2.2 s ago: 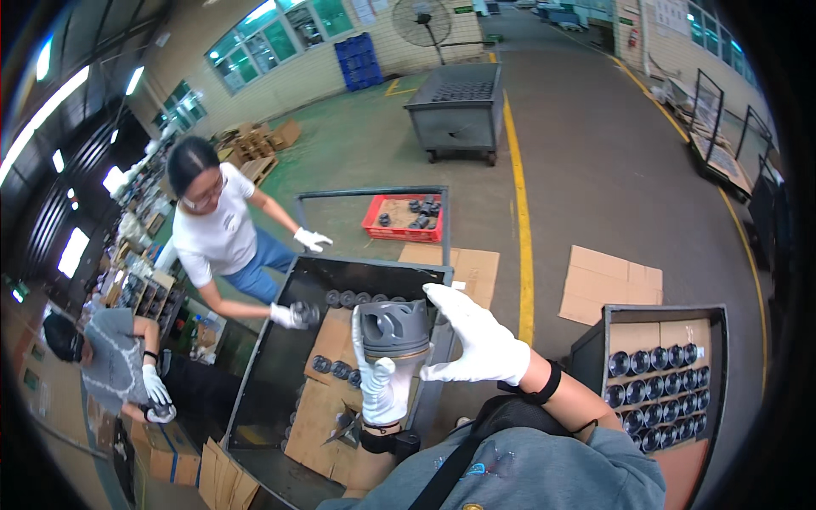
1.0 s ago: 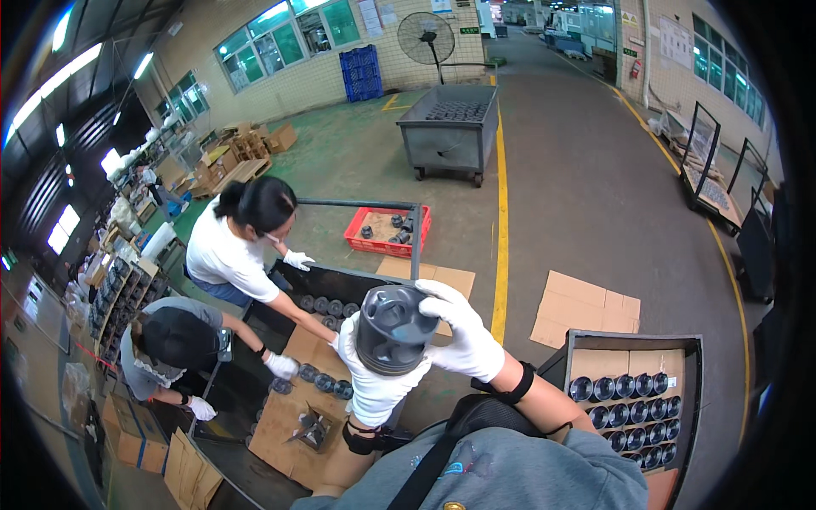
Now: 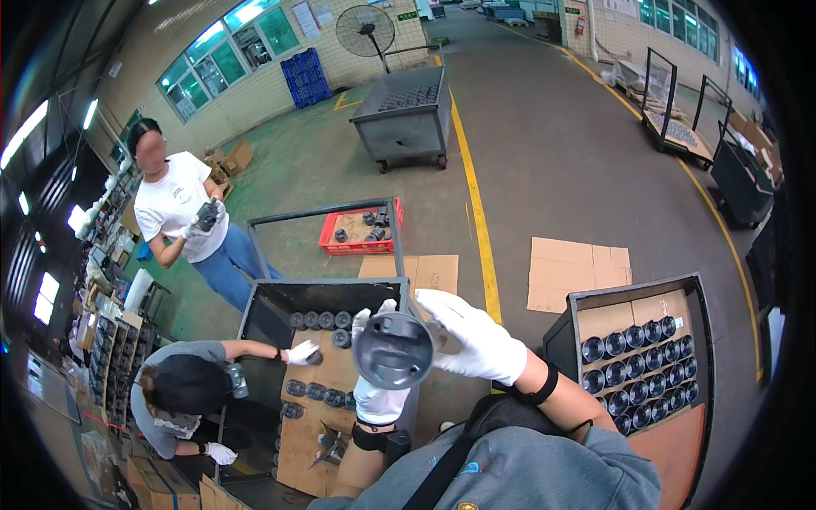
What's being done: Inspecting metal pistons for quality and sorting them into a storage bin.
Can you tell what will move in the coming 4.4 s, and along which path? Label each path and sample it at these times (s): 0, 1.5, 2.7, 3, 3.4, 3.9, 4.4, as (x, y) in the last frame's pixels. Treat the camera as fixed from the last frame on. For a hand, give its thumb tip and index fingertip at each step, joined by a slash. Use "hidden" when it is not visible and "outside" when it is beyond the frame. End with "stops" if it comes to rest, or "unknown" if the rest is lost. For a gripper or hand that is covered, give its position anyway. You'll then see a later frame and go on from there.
gray metal piston: (393, 349) (685, 319) (678, 315) (678, 315) (678, 315) hidden hidden
left hand: (384, 360)/(364, 312) (440, 368)/(439, 366) (497, 315)/(493, 322) (493, 277)/(494, 281) (457, 286)/(460, 290) (436, 307)/(438, 310) (440, 300)/(436, 301)
right hand: (433, 359)/(421, 298) (673, 320)/(673, 331) (556, 267)/(558, 263) (496, 272)/(499, 275) (479, 295)/(478, 301) (460, 292)/(460, 294) (470, 299)/(469, 300)

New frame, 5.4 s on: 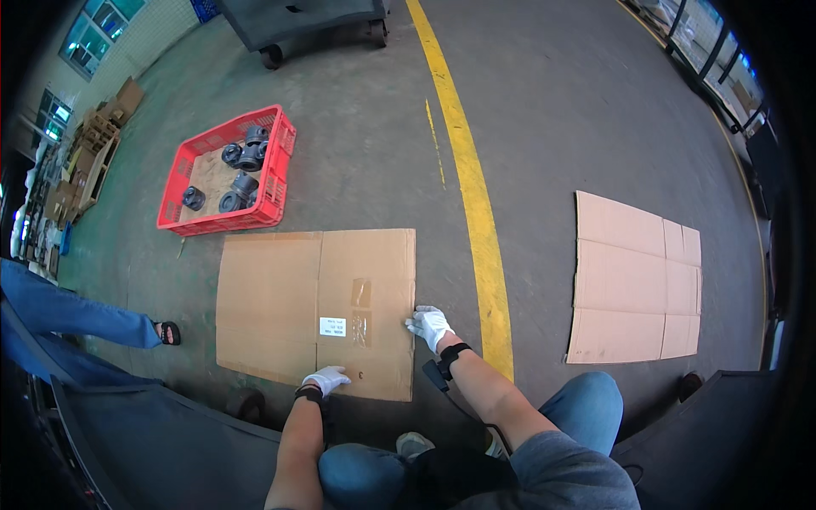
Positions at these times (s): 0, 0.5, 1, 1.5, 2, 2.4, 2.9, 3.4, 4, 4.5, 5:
brown cardboard sheet with white label: (318, 312) (322, 311) (318, 310) (342, 273) (666, 175) (762, 179) (655, 315) (642, 314) (642, 312) (663, 318) (701, 340)
plain creased cardboard sheet: (635, 280) (635, 280) (635, 280) (635, 280) (635, 280) (635, 280) (635, 280) (635, 280) (641, 235) (645, 242) (695, 264)
left hand: (350, 381)/(344, 369) (350, 384)/(347, 372) (340, 379)/(341, 369) (286, 354)/(291, 354) (309, 335)/(316, 337) (334, 310)/(339, 305) (354, 332)/(364, 312) (373, 338)/(372, 320) (379, 337)/(379, 318) (613, 286)/(593, 282) (676, 335)/(670, 325)
right hand: (414, 315)/(415, 306) (419, 310)/(420, 310) (403, 305)/(407, 306) (383, 234)/(383, 229) (751, 234)/(747, 231) (746, 224)/(747, 209) (597, 277)/(604, 263) (571, 293)/(578, 293) (575, 284)/(576, 286) (606, 332)/(608, 335) (583, 379)/(621, 376)

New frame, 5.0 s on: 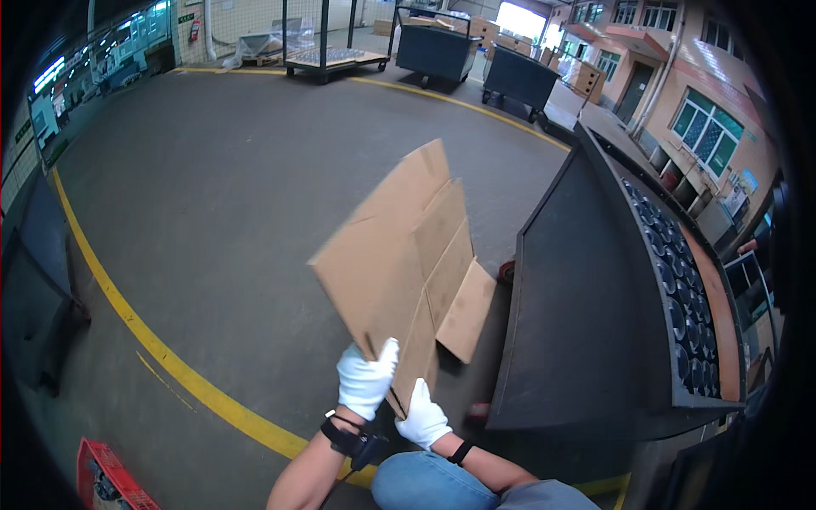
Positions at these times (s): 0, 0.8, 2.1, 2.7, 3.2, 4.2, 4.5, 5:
brown cardboard sheet with white label: (440, 293) (496, 351) (480, 332) (480, 332) (480, 332) (480, 332) (480, 332) hidden
plain creased cardboard sheet: (380, 249) (523, 260) hidden hidden hidden hidden hidden hidden
left hand: (391, 345)/(381, 344) (348, 445)/(339, 413) unknown
right hand: (398, 417)/(424, 379) (418, 452)/(420, 455) (613, 486)/(594, 481) unknown

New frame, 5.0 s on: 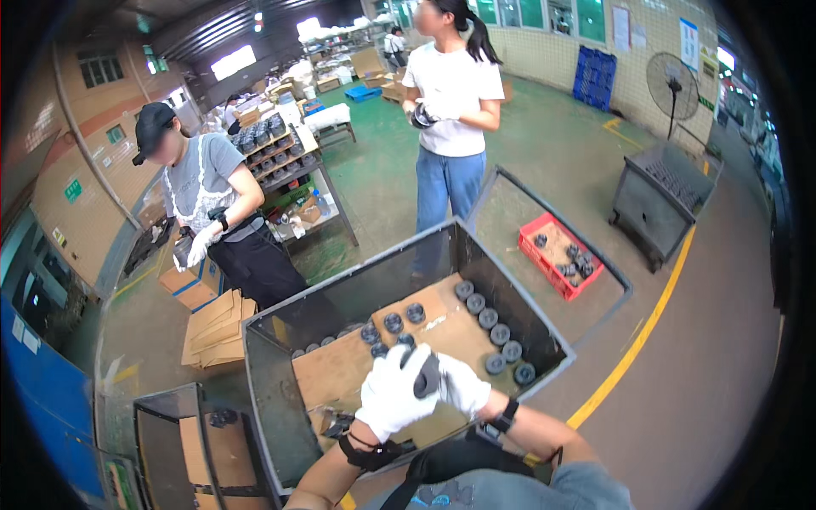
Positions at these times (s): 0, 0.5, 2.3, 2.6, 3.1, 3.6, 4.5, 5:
gray metal piston: (422, 372) (404, 383) (466, 391) (475, 394) (450, 403) (419, 396) (385, 412) (415, 432)
left hand: (436, 393)/(425, 353) (394, 432)/(371, 403) (437, 423)/(415, 373) (470, 430)/(425, 398) (402, 408)/(472, 383) (371, 400)/(430, 378) (411, 453)/(343, 386) (392, 401)/(422, 389)
right hand: (434, 361)/(415, 361) (410, 381)/(396, 360) (485, 424)/(509, 361) (481, 429)/(495, 371) (469, 435)/(480, 377) (406, 425)/(433, 373) (416, 435)/(414, 397) (423, 498)/(468, 430)

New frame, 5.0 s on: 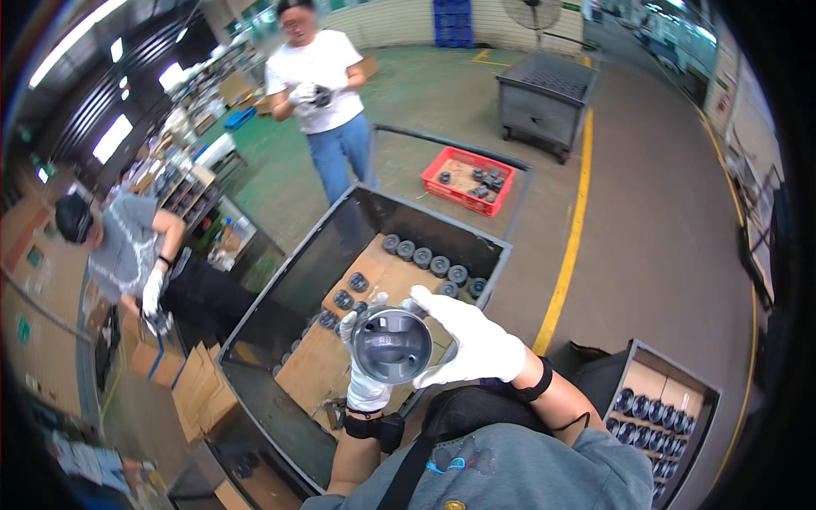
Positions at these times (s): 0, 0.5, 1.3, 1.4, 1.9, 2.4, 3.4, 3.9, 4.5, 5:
gray metal piston: (390, 344) (571, 340) (646, 391) (652, 386) (622, 379) hidden hidden hidden hidden hidden
pair of metal pistons: hidden hidden hidden hidden hidden hidden (395, 336) (406, 331) (485, 265) (661, 376)
left hand: (356, 324)/(375, 304) (533, 296)/(561, 291) (604, 403)/(606, 382) (579, 399)/(583, 382) (447, 430)/(441, 417) (417, 410)/(413, 403) (420, 409)/(420, 408) (384, 359)/(378, 353) (366, 359)/(359, 358) (428, 347)/(428, 349)
right hand: (422, 384)/(414, 291) (587, 383)/(619, 297) (649, 391)/(652, 387) (654, 382)/(657, 384) (613, 373)/(629, 376) (614, 371)/(614, 370) (401, 341)/(395, 339) (407, 332)/(406, 330) (485, 274)/(489, 269) (658, 372)/(660, 377)

